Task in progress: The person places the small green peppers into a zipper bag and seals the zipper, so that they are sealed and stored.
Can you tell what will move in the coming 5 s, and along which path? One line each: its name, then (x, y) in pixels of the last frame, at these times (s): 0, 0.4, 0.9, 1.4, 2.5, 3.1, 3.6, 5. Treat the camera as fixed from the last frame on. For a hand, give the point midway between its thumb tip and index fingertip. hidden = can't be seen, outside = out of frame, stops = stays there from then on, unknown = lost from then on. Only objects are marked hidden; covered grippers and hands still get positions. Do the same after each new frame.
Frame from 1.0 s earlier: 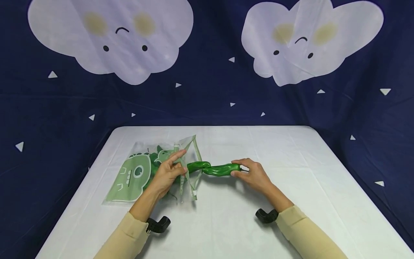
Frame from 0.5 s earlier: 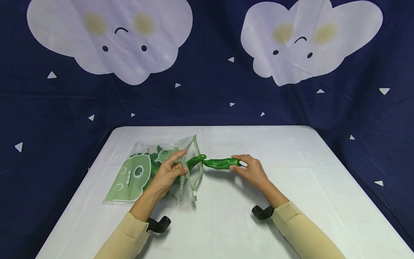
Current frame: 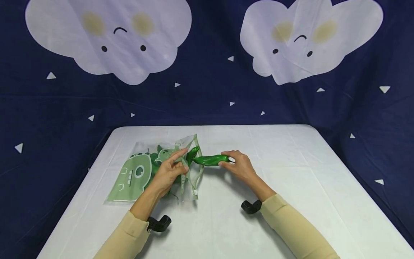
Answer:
small green pepper with long stem: (212, 160) (206, 160) (200, 161) (195, 162) (194, 164) (169, 176) stops
right hand: (221, 159) (215, 159) (208, 160) (204, 161) (207, 164) (221, 171) (223, 176) (201, 168)

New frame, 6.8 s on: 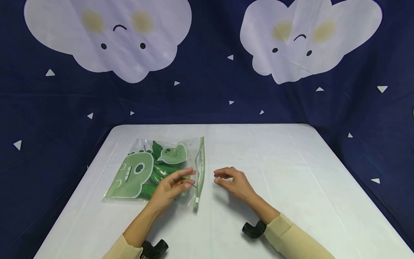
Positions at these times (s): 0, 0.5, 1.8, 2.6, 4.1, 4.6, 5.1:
left hand: (192, 178) (189, 204) (199, 210) (203, 203) (202, 209) (203, 213) (203, 213)
right hand: (214, 177) (204, 196) (195, 195) (197, 196) (200, 156) (201, 147) (201, 143)

